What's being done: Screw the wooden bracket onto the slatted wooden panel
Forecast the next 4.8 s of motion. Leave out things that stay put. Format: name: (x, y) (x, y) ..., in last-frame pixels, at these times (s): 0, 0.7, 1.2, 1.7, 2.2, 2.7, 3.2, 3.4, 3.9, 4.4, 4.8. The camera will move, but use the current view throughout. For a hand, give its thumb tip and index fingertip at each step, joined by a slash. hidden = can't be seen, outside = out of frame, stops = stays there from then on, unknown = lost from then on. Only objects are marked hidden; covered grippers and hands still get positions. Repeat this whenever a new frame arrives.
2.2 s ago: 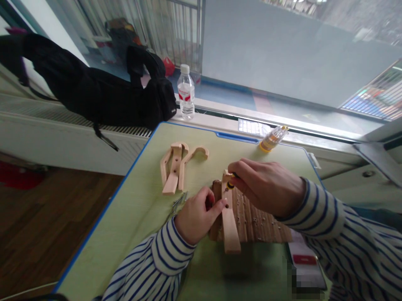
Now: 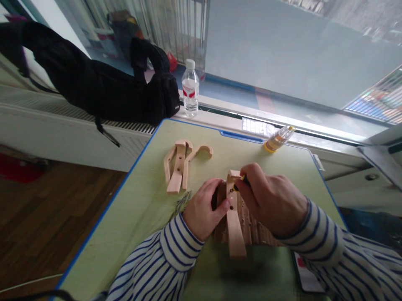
right hand: (239, 183)/(242, 181) (244, 184)/(237, 170) (241, 185)/(241, 179) (242, 182)/(244, 174) (239, 186)/(237, 180) (238, 187)/(240, 180) (251, 184)/(250, 179) (246, 187)/(242, 181) (244, 187)/(245, 182) (244, 180)/(247, 177) (247, 187)/(241, 180)

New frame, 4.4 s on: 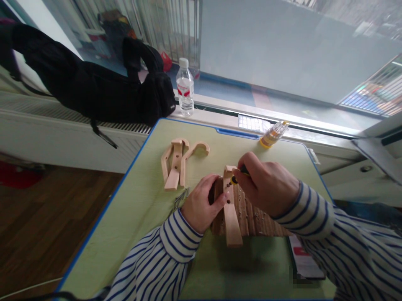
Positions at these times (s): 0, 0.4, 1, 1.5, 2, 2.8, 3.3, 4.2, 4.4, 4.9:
light wooden hook bracket: (230, 207) (230, 208) (229, 208) (229, 207) (229, 207) (228, 203) (227, 198) stops
small metal screw: (228, 186) (227, 186) (225, 183) (226, 183) (225, 182) (225, 173) (223, 169) stops
left hand: (226, 193)/(222, 178) (226, 194)/(222, 178) (225, 192)/(221, 177) (225, 193)/(221, 178) (225, 193)/(220, 175) (223, 192)/(219, 173) (222, 190)/(217, 172) (226, 205)/(221, 174) (225, 206)/(220, 175) (219, 206)/(221, 175)
right hand: (236, 172)/(240, 170) (239, 179)/(234, 173) (235, 177)/(236, 176) (234, 173)/(239, 175) (238, 180)/(233, 171) (239, 177)/(238, 176) (234, 174)/(234, 173) (232, 173)/(234, 174) (232, 174)/(233, 175) (235, 172)/(237, 172)

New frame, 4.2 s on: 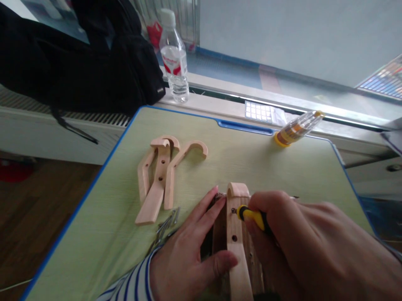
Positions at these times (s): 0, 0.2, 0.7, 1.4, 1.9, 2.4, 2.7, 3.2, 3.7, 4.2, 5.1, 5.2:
yellow and black screwdriver: (256, 217) (256, 217) (259, 213) (258, 212) (258, 211) (261, 217) (263, 216) (259, 219) (270, 210) (259, 241) (269, 238) (270, 237)
light wooden hook bracket: (236, 247) (236, 246) (236, 248) (235, 246) (237, 247) (241, 259) (241, 257) (240, 255) (243, 263) (245, 267) (244, 272) (245, 275)
small metal screw: (234, 211) (234, 211) (235, 213) (234, 211) (236, 213) (237, 228) (237, 225) (235, 223) (243, 233) (252, 256) (247, 250) (247, 253)
left hand: (233, 260)/(225, 200) (233, 262)/(224, 200) (223, 257)/(226, 204) (225, 251)/(231, 210) (228, 250)/(235, 214) (236, 262)/(225, 205) (241, 269)/(228, 206) (242, 275)/(228, 206) (235, 260)/(231, 206) (238, 263)/(235, 210) (238, 266)/(233, 211) (239, 272)/(235, 218)
right hand: (250, 226)/(253, 228) (250, 232)/(252, 230) (257, 225)/(260, 224) (257, 222)/(258, 223) (256, 223)/(256, 221) (266, 228)/(265, 223) (268, 230)/(268, 229) (262, 228)/(259, 227) (271, 220)/(274, 210) (268, 254)/(262, 239) (270, 247)/(274, 231) (273, 244)/(276, 229)

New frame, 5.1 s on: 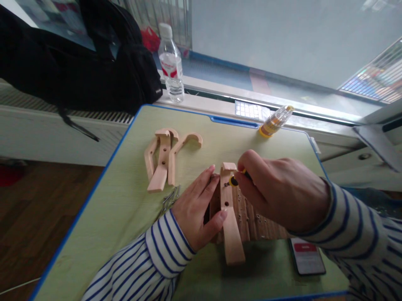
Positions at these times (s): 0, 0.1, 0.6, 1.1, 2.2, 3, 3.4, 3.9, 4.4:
yellow and black screwdriver: (239, 176) (240, 176) (233, 179) (228, 178) (231, 178) (224, 181) (223, 176) (235, 175) (236, 180)
small metal screw: (226, 185) (226, 186) (225, 186) hidden (215, 184) (215, 185) (214, 183) (219, 185) (220, 190)
left hand: (224, 211)/(221, 177) (224, 212)/(222, 180) (226, 210)/(224, 180) (227, 192)/(226, 182) (225, 194)/(226, 178) (221, 198)/(225, 177) (222, 200)/(224, 173) stops
right hand: (239, 178)/(243, 175) (240, 176)/(245, 173) (238, 185)/(241, 185) (234, 184)/(238, 184) (232, 176)/(235, 177) (230, 188)/(234, 186) (229, 178)/(228, 179) (237, 176)/(237, 173) (240, 184)/(245, 183)

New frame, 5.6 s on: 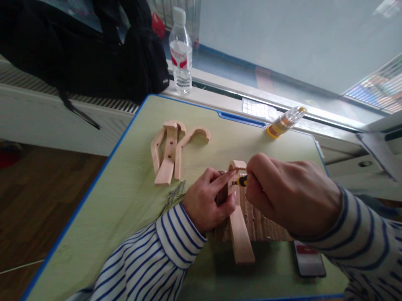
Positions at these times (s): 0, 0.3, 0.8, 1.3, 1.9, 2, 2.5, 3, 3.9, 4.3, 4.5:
yellow and black screwdriver: (246, 181) (253, 178) (248, 175) (239, 180) (244, 181) (244, 180) (254, 179) (247, 175) (245, 176) (252, 177) (252, 176)
right hand: (252, 177)/(254, 180) (259, 176)/(260, 174) (255, 181)/(259, 181) (244, 183)/(247, 182) (251, 179)/(252, 177) (252, 176)/(254, 175) (255, 185)/(252, 178) (254, 181)/(256, 180) (249, 176)/(247, 168) (257, 182)/(254, 178) (255, 183)/(255, 181)

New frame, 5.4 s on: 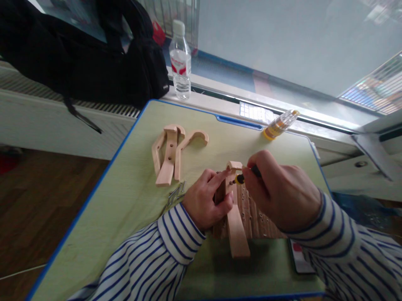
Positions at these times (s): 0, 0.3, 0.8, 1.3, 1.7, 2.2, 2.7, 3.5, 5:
left hand: (229, 195)/(232, 169) (229, 195)/(230, 172) (228, 194)/(226, 173) (227, 194)/(225, 171) (228, 194)/(225, 172) (228, 195)/(225, 172) (228, 194)/(225, 173) (227, 195)/(226, 173) (244, 183)/(244, 172)
right hand: (246, 171)/(249, 169) (247, 181)/(244, 173) (247, 182)/(248, 180) (240, 177)/(245, 178) (245, 181)/(244, 172) (249, 181)/(250, 181) (246, 181)/(247, 178) (246, 185)/(241, 176) (245, 179)/(243, 169)

